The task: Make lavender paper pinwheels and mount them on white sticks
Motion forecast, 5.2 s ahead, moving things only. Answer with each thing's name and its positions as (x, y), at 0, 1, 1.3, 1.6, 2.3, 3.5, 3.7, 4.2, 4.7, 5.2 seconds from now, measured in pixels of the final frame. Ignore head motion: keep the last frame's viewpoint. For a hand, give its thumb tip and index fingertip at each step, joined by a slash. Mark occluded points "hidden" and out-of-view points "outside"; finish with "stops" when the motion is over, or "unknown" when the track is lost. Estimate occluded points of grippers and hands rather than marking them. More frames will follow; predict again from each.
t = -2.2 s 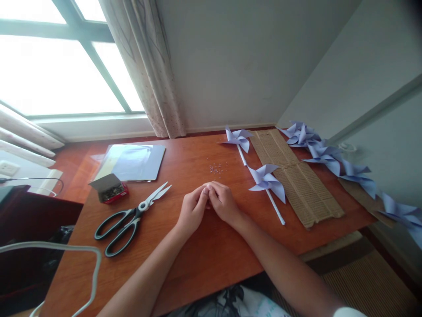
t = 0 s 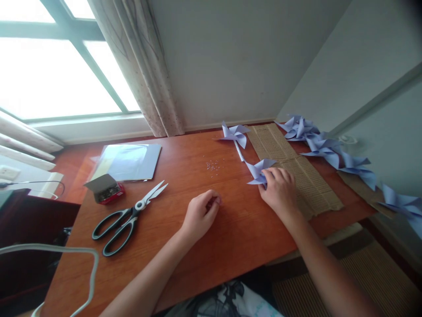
lavender paper pinwheel: (261, 172) (258, 175) (258, 177) (259, 177) (260, 175) (268, 177) (275, 176) (289, 178) (296, 183) (295, 186)
white stick: hidden hidden hidden (265, 202) (257, 198) (256, 199) (260, 193) (182, 185) (138, 195) (147, 191)
left hand: (218, 201)/(221, 205) (257, 193)/(263, 187) (258, 188)/(258, 187) (259, 187)/(260, 187) (254, 187)/(257, 186) (264, 194)/(263, 195) (262, 194)/(263, 195) (187, 186)/(190, 181) (138, 196)/(140, 198) (156, 184)/(155, 183)
right hand: (263, 182)/(261, 174) (264, 184)/(262, 183) (258, 189)/(257, 183) (273, 205)/(258, 182) (258, 208)/(259, 182) (272, 186)/(271, 189) (275, 182)/(276, 187) (285, 184)/(290, 185) (298, 191)/(301, 195) (302, 197)/(302, 199)

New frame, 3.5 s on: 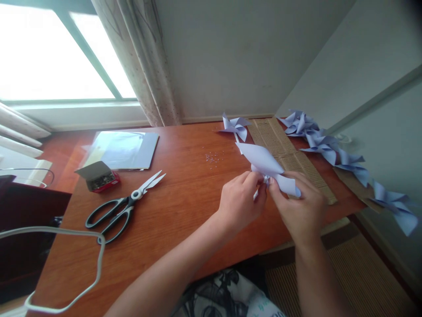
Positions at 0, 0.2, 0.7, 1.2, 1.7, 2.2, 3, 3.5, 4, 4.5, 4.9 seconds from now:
lavender paper pinwheel: (269, 170) (276, 168) (289, 171) (296, 176) (296, 180) (392, 187) (398, 174) (383, 171) (370, 172) (371, 173) (417, 179)
white stick: (257, 190) (262, 185) (183, 174) (135, 183) (144, 179) (172, 172) hidden hidden hidden hidden hidden
left hand: (264, 186)/(263, 187) (262, 186)/(263, 187) (187, 175)/(189, 170) (134, 184)/(136, 187) (153, 173)/(152, 172) (325, 201)/(335, 199) unknown
right hand: (273, 178)/(273, 181) (276, 174)/(277, 179) (286, 177)/(290, 178) (297, 185)/(300, 188) (301, 191)/(300, 192) (396, 198)/(392, 195) (401, 185)/(399, 183) (390, 184)/(383, 181) (379, 186)/(371, 182) (381, 185)/(373, 184) (412, 190)/(407, 192)

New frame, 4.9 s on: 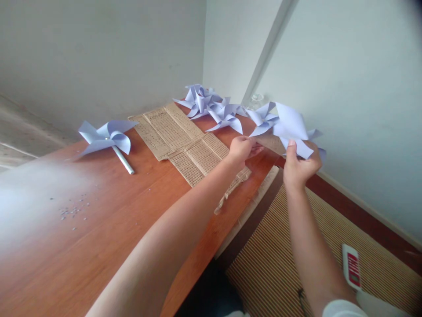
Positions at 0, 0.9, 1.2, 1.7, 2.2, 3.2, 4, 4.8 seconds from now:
lavender paper pinwheel: (292, 130) (274, 139) (270, 139) (266, 142) (270, 137) (268, 140) (267, 142) (264, 143)
right hand: (292, 142)/(291, 144) (283, 146)/(278, 141) (279, 147)/(273, 143) (276, 151)/(267, 146) (277, 148)/(272, 146) (278, 150)/(269, 145) (278, 151)/(267, 148) (274, 152)/(268, 143)

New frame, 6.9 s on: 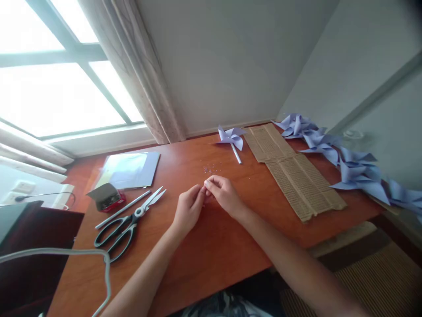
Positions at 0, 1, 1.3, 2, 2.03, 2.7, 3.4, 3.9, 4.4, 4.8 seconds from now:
square lavender paper sheet: (131, 169) (131, 169) (131, 169) (131, 169) (131, 169) (132, 165) (131, 162) (196, 175) (194, 190) (199, 196)
left hand: (206, 190)/(207, 198) (201, 198)/(201, 205) (201, 200)/(202, 206) (155, 173)/(152, 171) (155, 173)/(152, 171) (143, 170)/(143, 175) (148, 160)/(148, 163) (192, 204)/(197, 202) (174, 192)/(174, 182) (193, 203)/(200, 197)
right hand: (205, 182)/(206, 191) (202, 188)/(203, 197) (202, 191)/(204, 197) (201, 197)/(198, 201) (201, 197)/(198, 201) (200, 198)/(198, 203) (199, 197)/(196, 200) (210, 187)/(199, 173) (207, 184)/(206, 175) (201, 190)/(205, 184)

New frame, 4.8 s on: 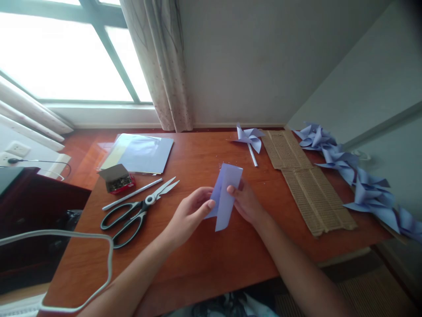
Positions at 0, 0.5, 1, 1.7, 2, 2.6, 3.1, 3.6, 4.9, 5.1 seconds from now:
square lavender paper sheet: (224, 195) (217, 198) (219, 215) (220, 202) (218, 201) (214, 208) (216, 218) (215, 224) (221, 230) (220, 229)
left hand: (216, 201)/(218, 194) (217, 206)/(214, 212) (216, 216)/(213, 224) (212, 204)/(212, 210) (210, 203)/(213, 191) (216, 230)/(220, 232) (214, 243)/(222, 239) (207, 236)/(212, 218) (207, 230)/(212, 215) (207, 228)/(211, 214)
right hand: (226, 188)/(224, 182) (233, 182)/(223, 180) (225, 189)/(227, 192) (237, 179)/(232, 186) (233, 182)/(231, 181) (239, 176)/(238, 171) (234, 178)/(232, 175) (226, 192)/(221, 192) (221, 211)/(215, 198) (221, 213)/(218, 190)

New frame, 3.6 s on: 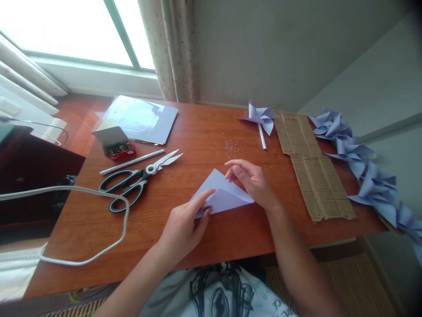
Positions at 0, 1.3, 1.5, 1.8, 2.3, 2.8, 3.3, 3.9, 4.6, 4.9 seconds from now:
square lavender paper sheet: (222, 195) (226, 204) (225, 201) (226, 201) (227, 204) (223, 208) stops
left hand: (208, 209)/(214, 193) (208, 204)/(214, 190) (208, 202)/(213, 189) (208, 200)/(213, 188) (221, 193)/(218, 198) stops
right hand: (232, 168)/(225, 168) (223, 187)/(218, 174) (223, 189)/(222, 166) (224, 190)/(222, 188) (227, 189)/(223, 188) (224, 191)/(223, 193) stops

